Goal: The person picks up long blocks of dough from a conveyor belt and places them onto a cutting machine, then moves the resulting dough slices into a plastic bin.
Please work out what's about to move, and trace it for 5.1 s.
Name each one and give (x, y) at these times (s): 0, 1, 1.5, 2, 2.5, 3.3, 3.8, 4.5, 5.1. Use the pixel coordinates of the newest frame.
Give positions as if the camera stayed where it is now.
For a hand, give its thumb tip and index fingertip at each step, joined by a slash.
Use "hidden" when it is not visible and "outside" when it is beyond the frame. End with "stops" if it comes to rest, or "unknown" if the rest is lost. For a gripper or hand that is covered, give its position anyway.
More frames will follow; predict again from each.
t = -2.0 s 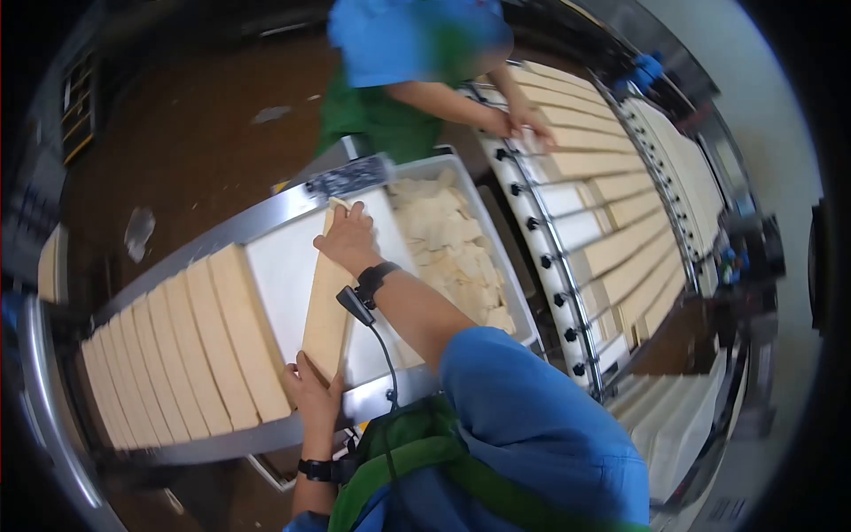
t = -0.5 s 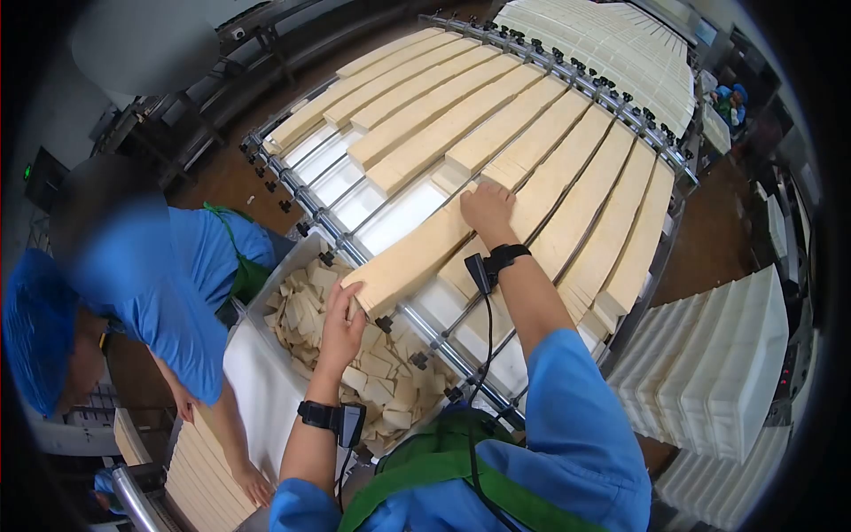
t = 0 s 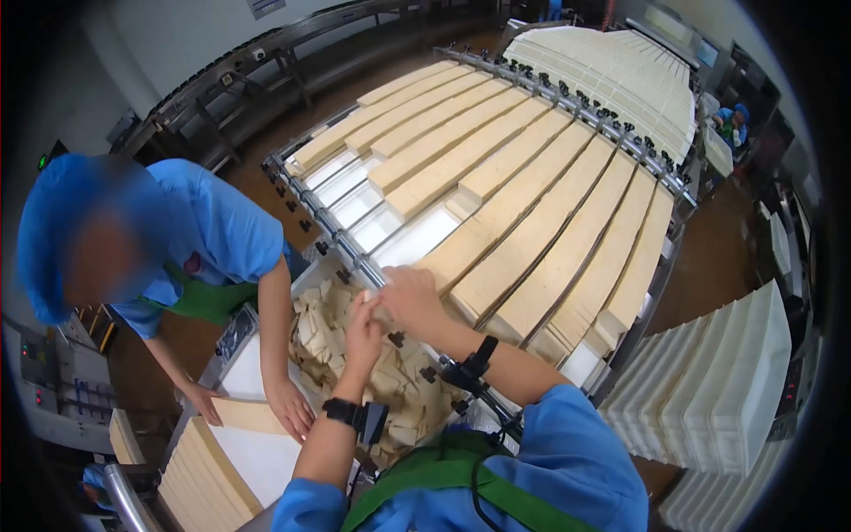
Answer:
long dough block: (459, 249) (477, 233) (484, 225) (483, 229) (500, 218) stops
long dough block: hidden (220, 468) (220, 468) (220, 468) (223, 464) (222, 465) (253, 421) (366, 291) (402, 246)
left hand: (370, 323)/(377, 298) (300, 466)/(301, 467) (299, 465)/(302, 467) (294, 472)/(293, 467) (265, 498)/(251, 509) (262, 492)/(236, 498) (283, 477)/(256, 465) (336, 352)/(309, 316) (355, 297)/(350, 262)
right hand: (389, 303)/(387, 296) (392, 303)/(392, 298) (399, 300)/(401, 293) (399, 303)/(390, 281) (296, 395)/(297, 391) (200, 442)/(193, 422) (250, 388)/(255, 356) (406, 221)/(450, 206) (452, 197)/(466, 197)

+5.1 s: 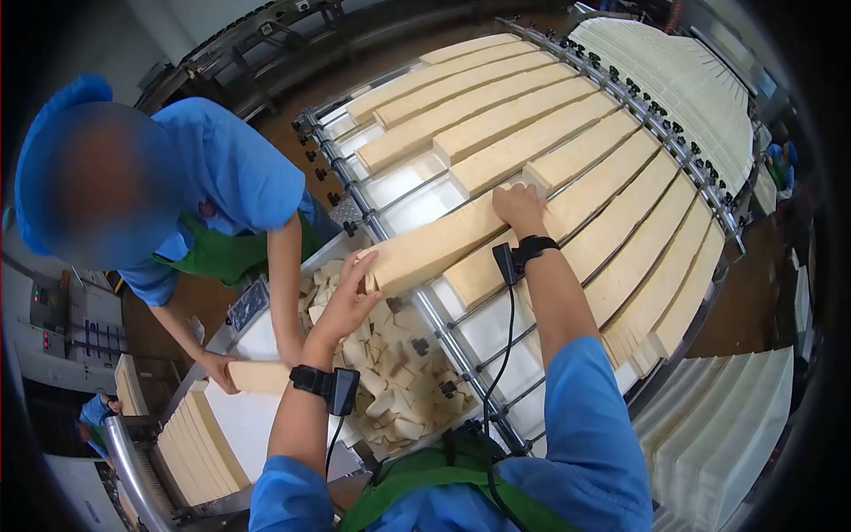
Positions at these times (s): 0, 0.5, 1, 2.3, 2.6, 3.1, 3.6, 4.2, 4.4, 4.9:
long dough block: (439, 246) (475, 216) (469, 223) (445, 258) (445, 258) (445, 258) (445, 258) hidden hidden hidden
long dough block: hidden hidden hidden (203, 456) (203, 456) (203, 456) (203, 456) (215, 439) stops
left hand: (379, 297)/(377, 256) (404, 269)/(403, 239) (342, 381)/(337, 357) outside outside outside (247, 517)/(247, 498) (249, 465)/(233, 473) stops
right hand: (502, 191)/(516, 191) (421, 229)/(428, 215) (413, 263)/(408, 258) (393, 329)/(387, 297) (397, 324)/(386, 288) (398, 322)/(387, 288) (401, 317)/(390, 281) (258, 426)/(256, 422) (242, 424)/(236, 416) (199, 409)/(192, 386)

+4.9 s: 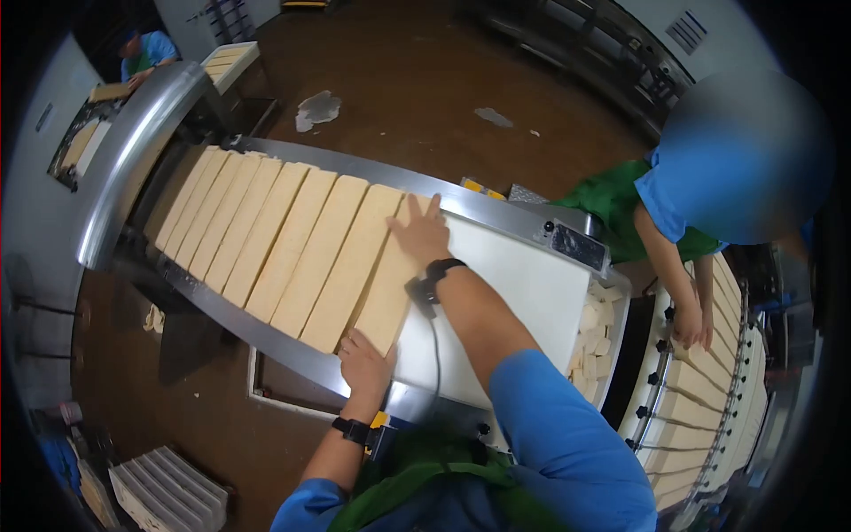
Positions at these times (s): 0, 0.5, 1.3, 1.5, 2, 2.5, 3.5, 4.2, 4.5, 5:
long dough block: (392, 282) (526, 336) (614, 520) (619, 516) (622, 510) (625, 506) (643, 506) stops
long dough block: hidden hidden hidden hidden hidden (421, 302) (421, 302) (416, 301) (445, 308) (608, 403)
left hand: (393, 347)/(350, 331) (469, 400)/(459, 356) outside/(608, 530) (601, 528)/(617, 527) (608, 522)/(624, 522) (609, 514)/(625, 518) (439, 368)/(413, 355) (415, 360)/(374, 335) (422, 366)/(390, 334) (541, 412)/(551, 378)
right hand: (394, 225)/(418, 197) (550, 299)/(582, 295) (646, 508)/(639, 511) (652, 502)/(645, 505) (653, 502)/(652, 502) (656, 503)/(661, 511) (592, 401)/(599, 385) (421, 233)/(441, 208) (464, 250)/(488, 234) (623, 376)/(643, 385)

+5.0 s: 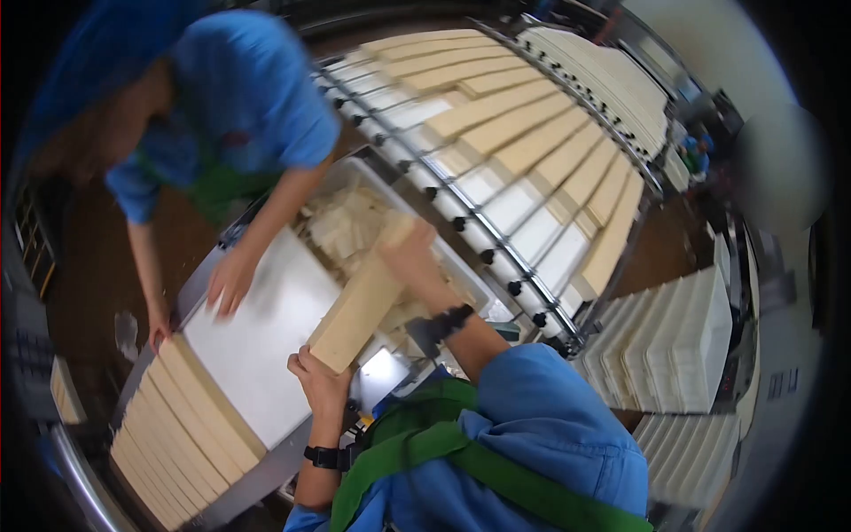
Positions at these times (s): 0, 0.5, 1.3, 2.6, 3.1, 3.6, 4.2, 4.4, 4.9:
long dough block: (362, 299) (572, 273) (600, 241) (563, 261) (563, 261) hidden hidden hidden hidden
long dough block: hidden hidden (414, 355) (205, 415) (177, 429) (164, 434) (372, 291) (539, 235) (608, 210)
left hand: (345, 361)/(308, 341) (540, 338)/(547, 300) (557, 301)/(563, 274) (274, 413)/(250, 428) (260, 426)/(237, 447) (265, 422)/(238, 441) (354, 357)/(320, 327) (435, 317)/(415, 273) (515, 285)/(510, 247)
right hand: (383, 243)/(417, 217) (580, 228)/(580, 235) (587, 223)/(590, 218) (491, 279)/(484, 272) (237, 346)/(228, 329) (191, 359)/(184, 317) (406, 237)/(445, 217) (520, 209)/(542, 208) (559, 201)/(562, 206)

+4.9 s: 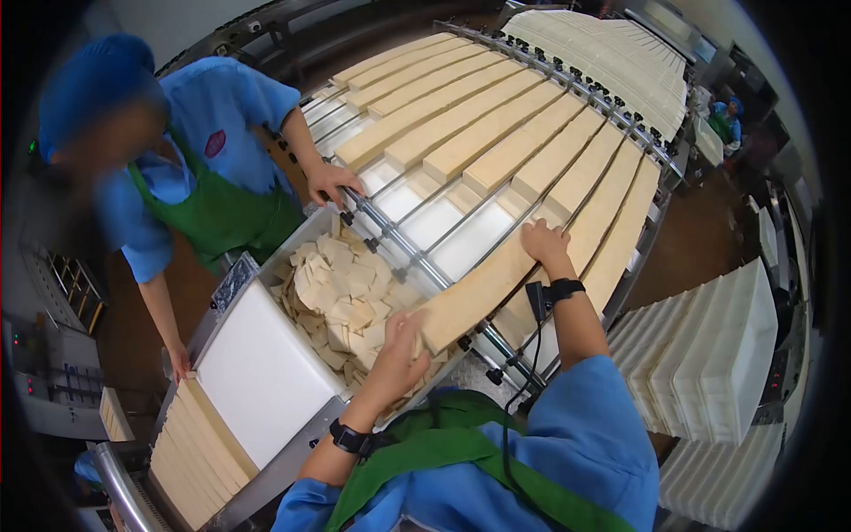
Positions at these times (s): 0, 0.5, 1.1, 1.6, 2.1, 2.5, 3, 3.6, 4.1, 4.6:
long dough block: (479, 290) (528, 242) (441, 311) (442, 318) (425, 317) (370, 354) hidden hidden hidden hidden
long dough block: hidden hidden (210, 439) (210, 439) (205, 436) (193, 441) (199, 444) (246, 376) (400, 270) (469, 225)
left hand: (427, 355)/(421, 313) (461, 319)/(470, 283) (369, 365)/(348, 335) (268, 439)/(255, 438) (255, 461)/(240, 477) (246, 454)/(230, 469) (249, 454)/(235, 467) (289, 409)/(260, 391) (380, 325)/(351, 281) (433, 290)/(416, 255)
right hand: (528, 226)/(540, 228) (499, 268)/(496, 248) (449, 301)/(448, 287) (453, 290)/(462, 260) (437, 286)/(450, 258) (236, 390)/(222, 368) (196, 406)/(188, 379) (297, 310)/(327, 285) (483, 210)/(502, 215) (512, 192)/(528, 186)

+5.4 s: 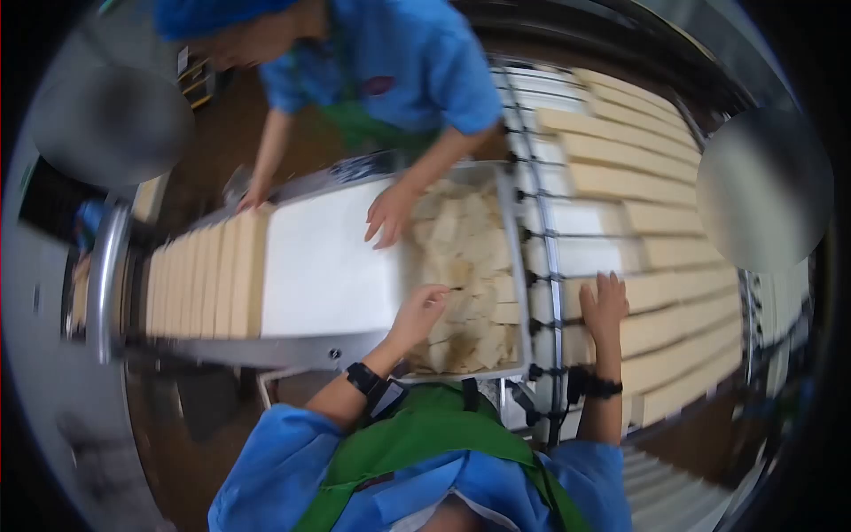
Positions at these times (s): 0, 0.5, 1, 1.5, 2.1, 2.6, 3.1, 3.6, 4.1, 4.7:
long dough block: (625, 294) (586, 366) hidden hidden hidden hidden hidden hidden hidden hidden
long dough block: hidden (223, 289) (229, 274) (229, 278) (327, 258) (511, 266) (582, 255) (620, 253) (617, 257) hidden
left hand: (441, 303)/(444, 290) (278, 320)/(274, 313) (252, 312)/(227, 316) (255, 314)/(229, 315) (319, 326)/(299, 298) (449, 294)/(438, 247) (527, 268)/(527, 229) (550, 259)/(558, 229) (441, 306)/(444, 288) (393, 340)/(386, 320)
right hand: (583, 287)/(600, 277) (385, 342)/(389, 338) (277, 290)/(277, 277) (232, 241)/(239, 219) (361, 226)/(394, 205) (575, 236)/(609, 251) (626, 243)/(629, 250) (584, 247)/(599, 235) (562, 263)/(565, 248) (560, 244)/(575, 226)

